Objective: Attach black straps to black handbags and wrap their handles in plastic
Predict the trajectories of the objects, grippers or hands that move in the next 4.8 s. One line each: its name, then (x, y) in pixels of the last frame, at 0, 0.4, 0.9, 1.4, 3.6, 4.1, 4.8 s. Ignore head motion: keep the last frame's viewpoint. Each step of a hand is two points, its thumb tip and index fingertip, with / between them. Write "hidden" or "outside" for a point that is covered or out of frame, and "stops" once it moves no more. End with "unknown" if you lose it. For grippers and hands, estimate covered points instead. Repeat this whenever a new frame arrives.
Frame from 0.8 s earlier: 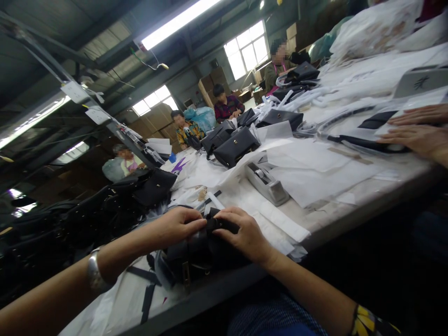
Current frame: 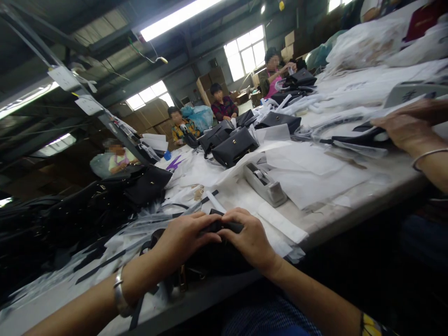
black handbag with gold clasp: (206, 250) (207, 251) (210, 257) (212, 255) (168, 234) (139, 241) (187, 237)
left hand: (191, 245)/(193, 228) (184, 234)/(192, 229) (194, 244)/(190, 237) (194, 245)/(191, 237) (201, 257)/(191, 244) (113, 246)/(119, 228) (175, 232)/(175, 228)
right hand: (192, 237)/(194, 228) (194, 238)/(193, 230) (192, 232)/(198, 240) (204, 236)/(205, 243) unknown

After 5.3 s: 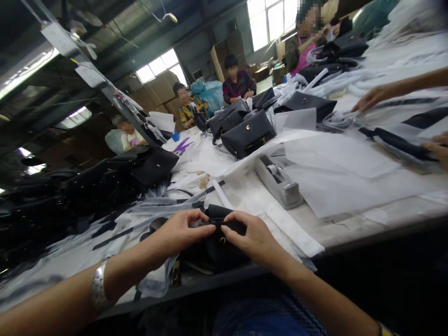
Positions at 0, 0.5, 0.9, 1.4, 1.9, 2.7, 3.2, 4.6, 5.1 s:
black handbag with gold clasp: (206, 245) (212, 244) (211, 244) (213, 244) (212, 243) (208, 246) (209, 247) (165, 252) (165, 252)
black strap in clear plastic sleeve: hidden hidden hidden hidden hidden hidden hidden (154, 246) (42, 290)
left hand: (189, 231)/(184, 232) (196, 228)/(184, 231) (193, 232)/(184, 231) (193, 231)/(183, 232) (190, 232)/(188, 230) (193, 236)/(191, 231) (191, 242)/(190, 238) (99, 310)/(109, 292) outside
right hand: (198, 233)/(196, 232) (199, 230)/(196, 233) (198, 233)/(198, 233) (200, 232)/(197, 230) (199, 233)/(202, 234) (202, 236)/(203, 236) (200, 241)/(204, 244) (129, 244)/(145, 235) outside

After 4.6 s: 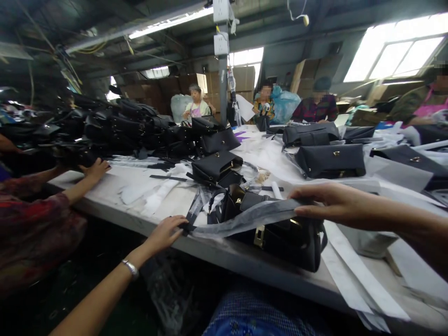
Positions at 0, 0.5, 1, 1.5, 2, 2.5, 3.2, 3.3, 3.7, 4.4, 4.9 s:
black strap in clear plastic sleeve: (242, 220) (228, 200) (277, 134) (372, 139) (303, 166) (286, 185) (284, 151) (300, 141) (339, 170) (363, 186) (354, 199)
left hand: (152, 237)/(160, 229) (122, 98)/(130, 83) (139, 60)/(144, 64) (175, 145)/(161, 118) (177, 205)/(178, 196) (186, 180)/(187, 168) (247, 180)/(245, 176) (256, 177)/(257, 173) (282, 195)/(279, 198) (290, 207)/(293, 202) (293, 214)/(298, 201)
right hand: (275, 207)/(268, 207) (215, 61)/(190, 111) unknown

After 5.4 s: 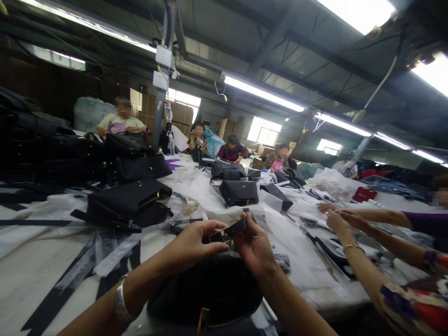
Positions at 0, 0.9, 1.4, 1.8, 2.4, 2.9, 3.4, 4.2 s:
black strap in clear plastic sleeve: (234, 230) (240, 217) (232, 221) (236, 221) (239, 227) (235, 232) (233, 233) (235, 229)
left hand: (201, 253)/(206, 241) (198, 233)/(193, 235) (197, 231)/(192, 232) (199, 237)/(200, 236) (201, 242)/(203, 237) (200, 246)/(203, 241) (200, 248)/(204, 243) (197, 242)/(198, 229)
right hand: (220, 216)/(219, 217) (203, 227)/(198, 222) (211, 220)/(197, 222) (220, 214)/(213, 217) (213, 227)/(203, 229) (218, 223)/(212, 223) (219, 220)/(218, 221) (198, 240)/(193, 235)

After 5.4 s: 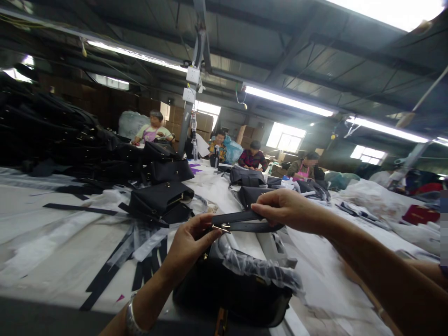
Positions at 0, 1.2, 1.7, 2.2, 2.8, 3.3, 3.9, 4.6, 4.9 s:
black strap in clear plastic sleeve: (245, 224) (228, 232) (223, 225) (220, 228) (219, 234) (219, 231) (222, 232) (223, 258) (223, 259)
left hand: (195, 235)/(191, 223) (154, 239)/(151, 231) (146, 253)/(148, 248) (190, 236)/(189, 220) (199, 237)/(196, 223) (184, 247)/(181, 238) (187, 247)/(186, 236) (189, 248)/(186, 238) (190, 251)/(187, 239)
right hand: (225, 215)/(237, 229) (209, 234)/(203, 226) (198, 225)/(193, 216) (196, 225)/(188, 215) (194, 220)/(186, 214) (197, 217)/(192, 208) (219, 165)/(211, 169) (193, 233)/(204, 241) (191, 238)/(202, 247)

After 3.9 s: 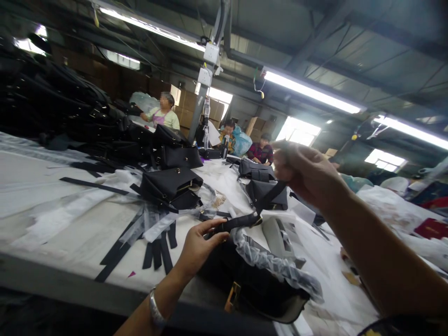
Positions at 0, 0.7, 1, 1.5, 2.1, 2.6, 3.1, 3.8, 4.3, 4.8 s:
black handbag with gold clasp: (249, 278) (249, 278) (249, 278) (249, 278) (249, 278) (249, 278) (249, 278) (249, 278) (263, 289) (304, 312)
black strap in clear plastic sleeve: (245, 229) (240, 255) (240, 256) (244, 265) (249, 284) (252, 284) (255, 283) (234, 233) (267, 251) (301, 234)
left hand: (200, 238)/(199, 227) (203, 240)/(200, 229) (204, 243)/(200, 231) (202, 244)/(200, 232) (198, 247)/(192, 233) (195, 244)/(188, 229) (187, 240)/(181, 231) (129, 250)/(125, 244) (231, 242)/(227, 239) (228, 210)/(224, 218)
right hand: (256, 154)/(242, 159) (210, 226)/(220, 235) (206, 230)/(217, 240) (202, 236)/(211, 243) (201, 236)/(209, 239) (197, 236)/(199, 230) (194, 251)/(191, 239) (199, 245)/(186, 219) (247, 263)/(240, 235) (290, 238)/(277, 236)

